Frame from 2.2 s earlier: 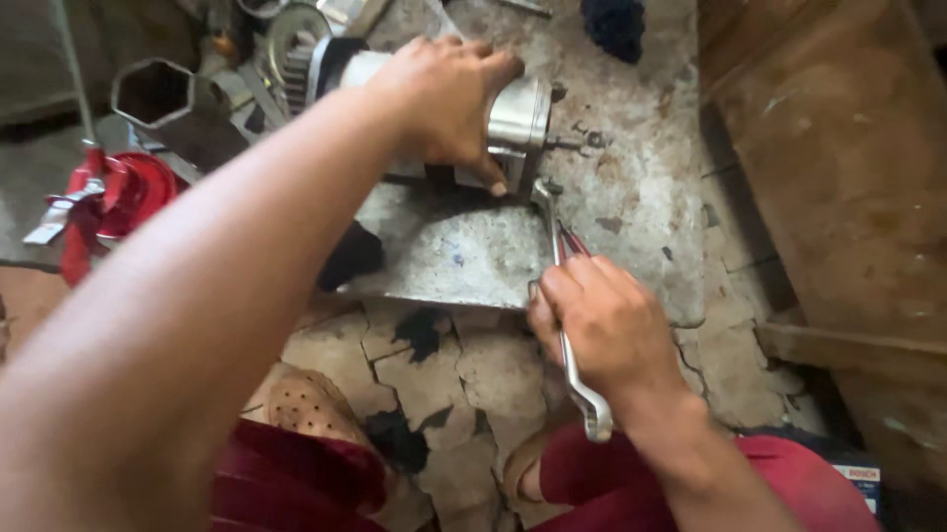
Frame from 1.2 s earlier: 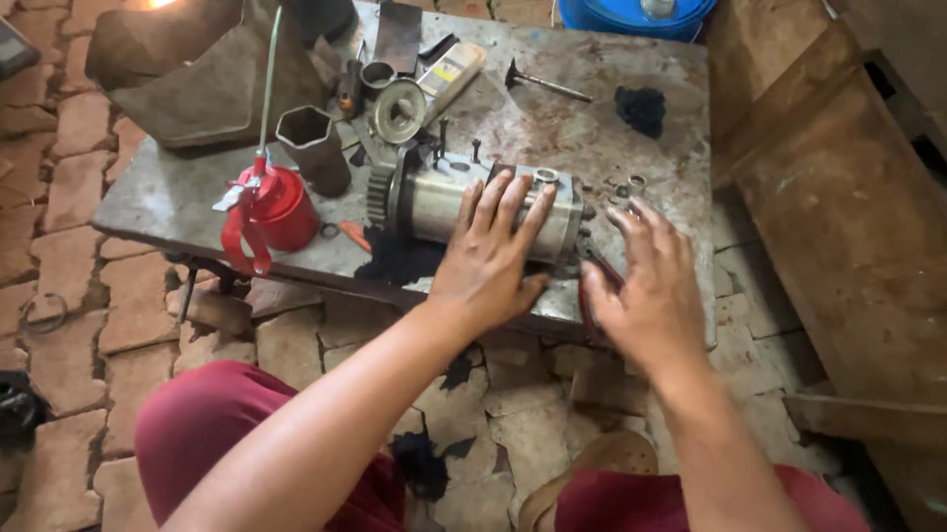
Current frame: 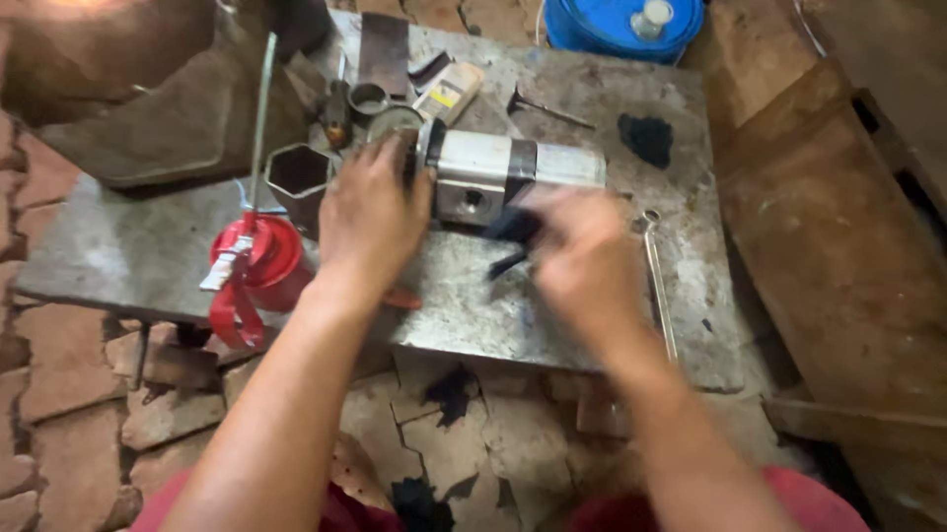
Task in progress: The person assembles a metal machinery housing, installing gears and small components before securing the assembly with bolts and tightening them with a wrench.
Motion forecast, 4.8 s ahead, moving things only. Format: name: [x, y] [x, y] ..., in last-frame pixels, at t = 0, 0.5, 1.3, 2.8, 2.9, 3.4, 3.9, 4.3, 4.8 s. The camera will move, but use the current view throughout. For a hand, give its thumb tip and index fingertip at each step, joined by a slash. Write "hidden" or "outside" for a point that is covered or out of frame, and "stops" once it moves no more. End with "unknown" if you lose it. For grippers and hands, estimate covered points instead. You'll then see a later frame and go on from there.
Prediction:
silver metal gear pump housing: [496, 180] [506, 178] [505, 182] [487, 241] [484, 244] [485, 232] [483, 281] [482, 290] [497, 282]
dark blue cleaning rag: [513, 233] [425, 154] [544, 151] [523, 270] [517, 275] [506, 267] [542, 308] [485, 273] [419, 244]
left hand: [426, 167]/[410, 127] [411, 161]/[414, 153] [417, 176]/[416, 165] [398, 239]/[371, 217] [383, 196]/[354, 173] [410, 159]/[404, 166] [394, 221]/[399, 227] [386, 223]/[392, 225] [405, 224]/[410, 224]
right hand: [552, 236]/[531, 206] [452, 164]/[447, 138] [548, 166]/[561, 144] [538, 284]/[539, 254] [533, 284]/[534, 253] [524, 285]/[526, 258] [552, 314]/[558, 293] [486, 310]/[507, 268] [397, 273]/[463, 203]

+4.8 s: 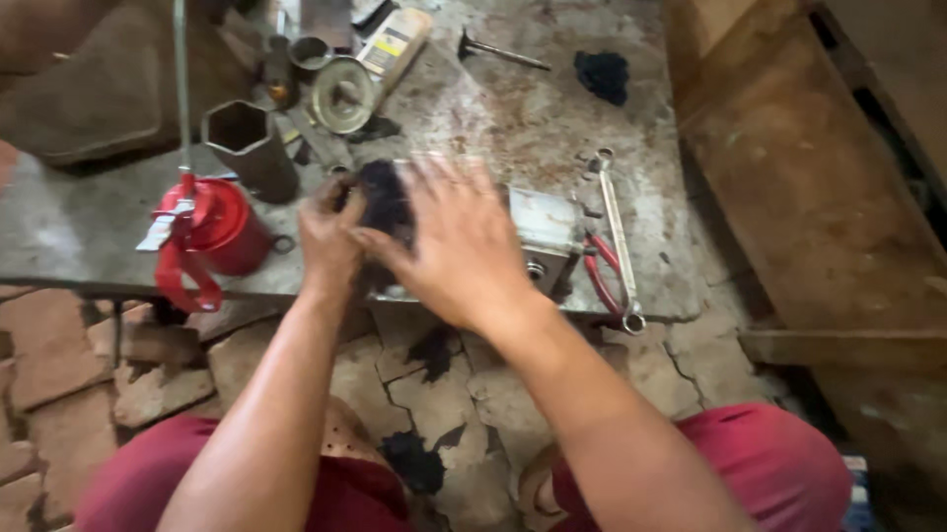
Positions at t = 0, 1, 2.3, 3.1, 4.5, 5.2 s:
silver metal gear pump housing: [466, 236] [483, 221] [468, 215] [471, 225] [481, 202] [484, 187]
dark blue cleaning rag: [385, 204] [417, 164] [433, 174] [489, 232] [487, 251] [377, 194]
left hand: [369, 186]/[375, 187] [385, 160]/[390, 157] [383, 147]/[382, 156] [374, 141]/[382, 154] [376, 133]/[380, 147] [368, 132]/[372, 139]
right hand: [362, 230]/[423, 156] [375, 198]/[436, 125] [422, 231]/[457, 150] [495, 305]/[501, 210] [491, 301]/[504, 217] [407, 251]/[376, 213]

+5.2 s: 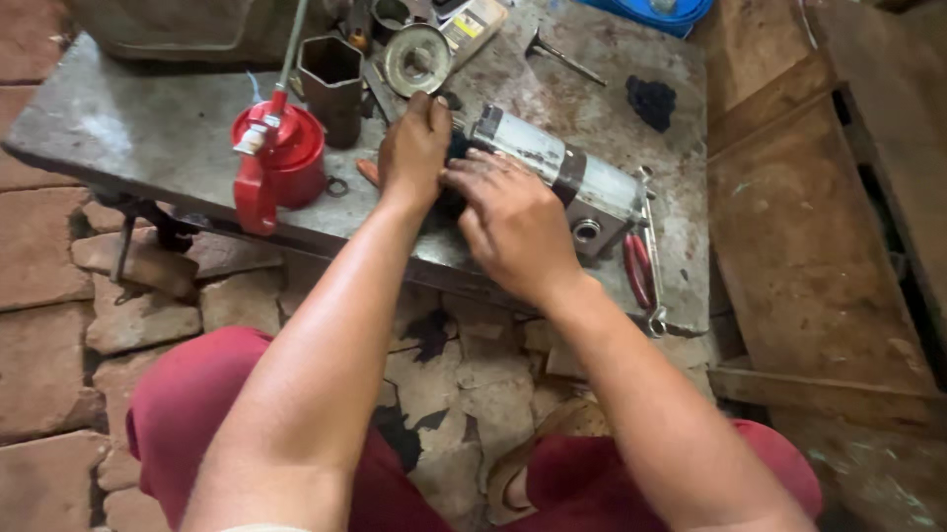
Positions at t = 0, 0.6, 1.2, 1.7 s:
dark blue cleaning rag: [460, 155] [472, 165] [497, 155] [492, 133]
right hand: [472, 216]/[455, 172] [505, 195]/[479, 180] [523, 222]/[493, 178] [517, 169]/[502, 142]

